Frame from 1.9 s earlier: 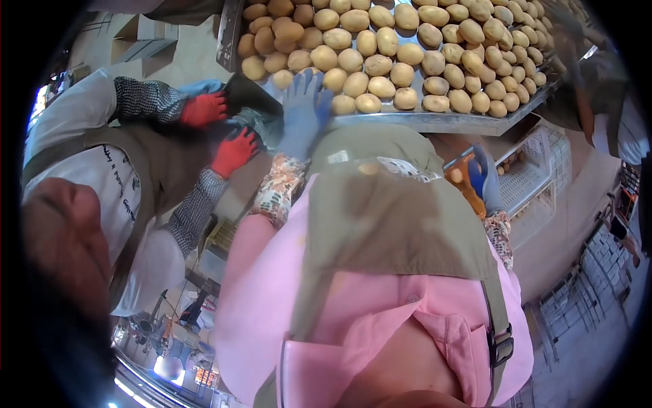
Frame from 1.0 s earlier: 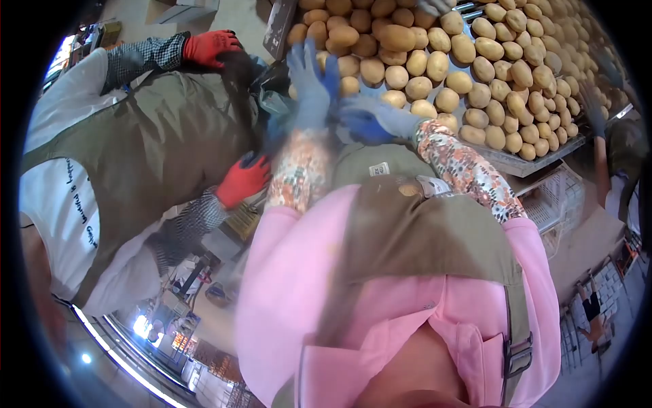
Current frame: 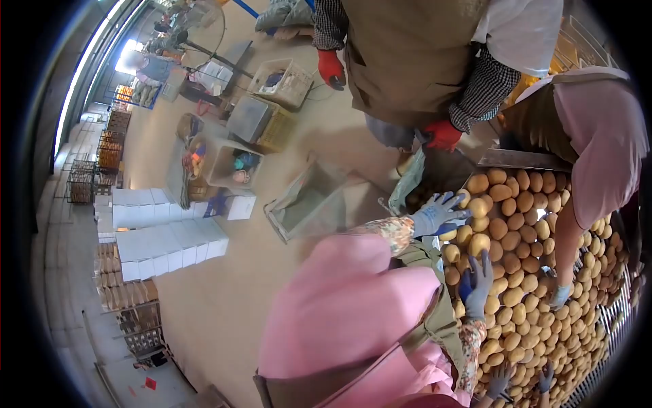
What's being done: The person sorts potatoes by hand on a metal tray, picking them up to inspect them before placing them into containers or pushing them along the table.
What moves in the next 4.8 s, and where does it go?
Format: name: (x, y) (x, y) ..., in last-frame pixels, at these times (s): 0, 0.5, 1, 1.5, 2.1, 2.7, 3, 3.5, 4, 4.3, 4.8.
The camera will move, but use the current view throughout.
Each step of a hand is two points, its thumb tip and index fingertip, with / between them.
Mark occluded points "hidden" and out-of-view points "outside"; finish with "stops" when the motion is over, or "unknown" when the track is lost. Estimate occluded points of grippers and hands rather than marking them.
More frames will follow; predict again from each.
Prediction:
bunch of yellow potatoes: (464, 241) (456, 236) (459, 219) (469, 229) hidden hidden hidden hidden hidden hidden hidden
left hand: (453, 229)/(467, 212) (467, 201)/(463, 197) (442, 212)/(457, 189) (468, 209)/(474, 192) (471, 232)/(484, 216) (466, 227)/(483, 213) (467, 236)/(484, 228) (465, 261)/(489, 248) (453, 248)/(474, 223) (463, 254)/(481, 229) (459, 238)/(474, 219)
right hand: (469, 270)/(474, 254) (466, 244)/(468, 230) (460, 259)/(472, 243) (438, 251)/(440, 236) (466, 259)/(466, 250) (477, 283)/(489, 270) (471, 302)/(477, 291) (517, 279)/(525, 265) (475, 288)/(486, 274) (513, 284)/(525, 266) (483, 403)/(488, 405)

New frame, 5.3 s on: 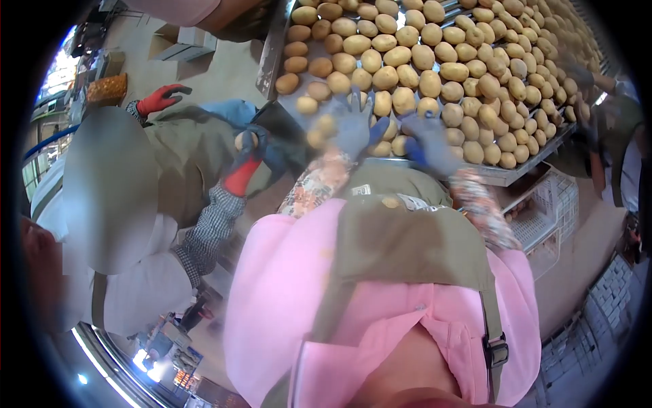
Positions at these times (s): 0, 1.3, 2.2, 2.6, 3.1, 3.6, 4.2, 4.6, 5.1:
left hand: (385, 123)/(368, 96) (346, 139)/(333, 117) (344, 142)/(327, 121) (346, 141)/(333, 123) (343, 140)/(328, 121) (354, 95)/(338, 69) (329, 139)/(310, 119) (338, 109)/(338, 90) (350, 110)/(340, 89)
right hand: (411, 140)/(404, 125) (362, 144)/(347, 131) (410, 111)/(407, 90) (290, 121)/(245, 98) (300, 151)/(266, 137) (406, 93)/(406, 70) (395, 141)/(385, 128) (362, 147)/(348, 133) (362, 150)/(355, 138)

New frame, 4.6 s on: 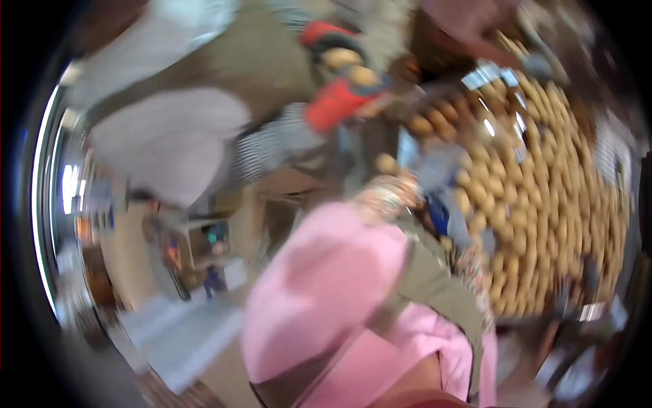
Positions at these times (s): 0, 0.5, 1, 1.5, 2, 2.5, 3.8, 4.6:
left hand: (452, 178)/(461, 167) (444, 182)/(451, 163) (413, 182)/(411, 156) (483, 166)/(484, 138) (429, 201)/(427, 167) stops
right hand: (439, 215)/(438, 197) (433, 216)/(436, 204) (482, 228)/(488, 215) (499, 224)/(503, 214) (467, 229)/(486, 221) (463, 234)/(476, 223) stops

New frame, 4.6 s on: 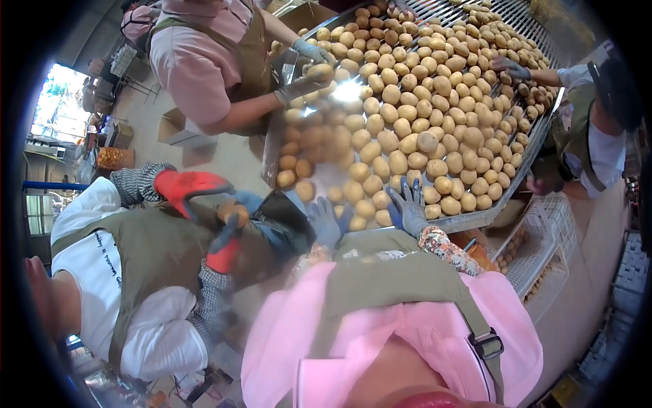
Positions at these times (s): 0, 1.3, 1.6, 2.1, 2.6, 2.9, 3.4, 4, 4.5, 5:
left hand: (350, 212)/(325, 198) (348, 142)/(336, 132) (338, 188)/(332, 176) (337, 186)/(344, 184) (373, 213)/(371, 193) (344, 232)/(335, 207) (342, 221)/(328, 200) (338, 209)/(326, 193) (341, 223)/(325, 203) (308, 207)/(297, 194)
right hand: (390, 206)/(390, 190) (409, 186)/(408, 164) (406, 192)/(402, 182) (367, 194)/(357, 187) (408, 191)/(407, 182) (399, 208)/(392, 197) (374, 197)/(367, 189) (368, 212)/(359, 205) (359, 220)/(345, 212) (408, 208)/(407, 197)

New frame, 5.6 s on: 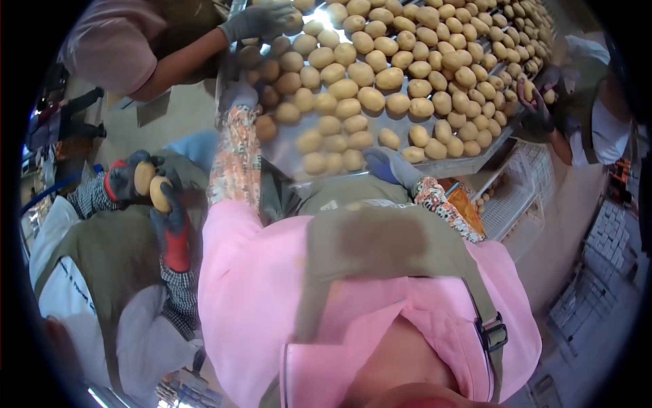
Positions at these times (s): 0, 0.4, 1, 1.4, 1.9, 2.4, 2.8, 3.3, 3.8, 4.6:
large oval yellow potato: hidden (259, 98) (285, 129) (343, 145) (427, 110) (426, 128) (404, 141) (395, 150) (401, 142) (399, 147)
round yellow potato: hidden hidden hidden hidden (280, 108) (305, 132) (328, 140) (349, 148) (348, 153) (354, 148)
left hand: (258, 86)/(243, 73) (274, 100)/(259, 94) (266, 130)/(280, 116) (306, 140)/(317, 138) (293, 110)/(269, 97) (324, 142)/(295, 117) (339, 148)/(320, 120) (366, 160)/(345, 128) (366, 164)/(347, 133) (369, 163)/(351, 131)
right hand: (368, 163)/(365, 150) (375, 156)/(369, 147) (463, 87)/(463, 67) (337, 155)/(341, 124) (421, 124)/(425, 105) (423, 139)/(427, 116) (395, 157)/(408, 123) (387, 165)/(399, 133) (392, 160)/(406, 125) (393, 163)/(403, 130)

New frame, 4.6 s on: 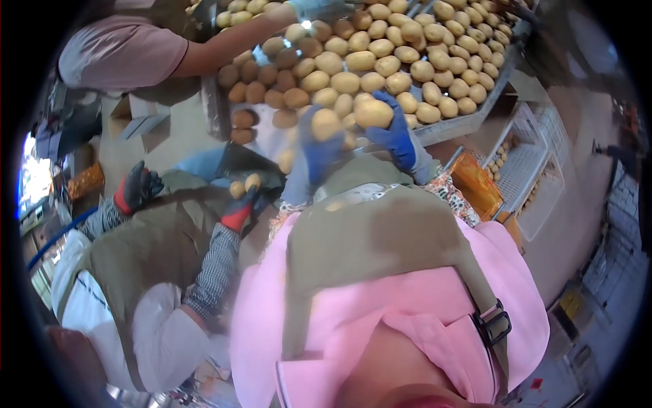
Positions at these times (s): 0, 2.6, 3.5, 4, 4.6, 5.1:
round yellow potato: (326, 124) (325, 115) (409, 83) (430, 123) hidden hidden
left hand: (344, 137)/(321, 109) (331, 129)/(324, 108) (307, 138)/(295, 114) (320, 145)/(313, 122) (305, 122)/(288, 100) (308, 157)/(287, 138)
right hand: (368, 132)/(375, 97) (477, 48)/(466, 44) (399, 92)/(409, 68) (429, 124)/(419, 119) (421, 102)/(416, 91) (360, 68)/(357, 54)

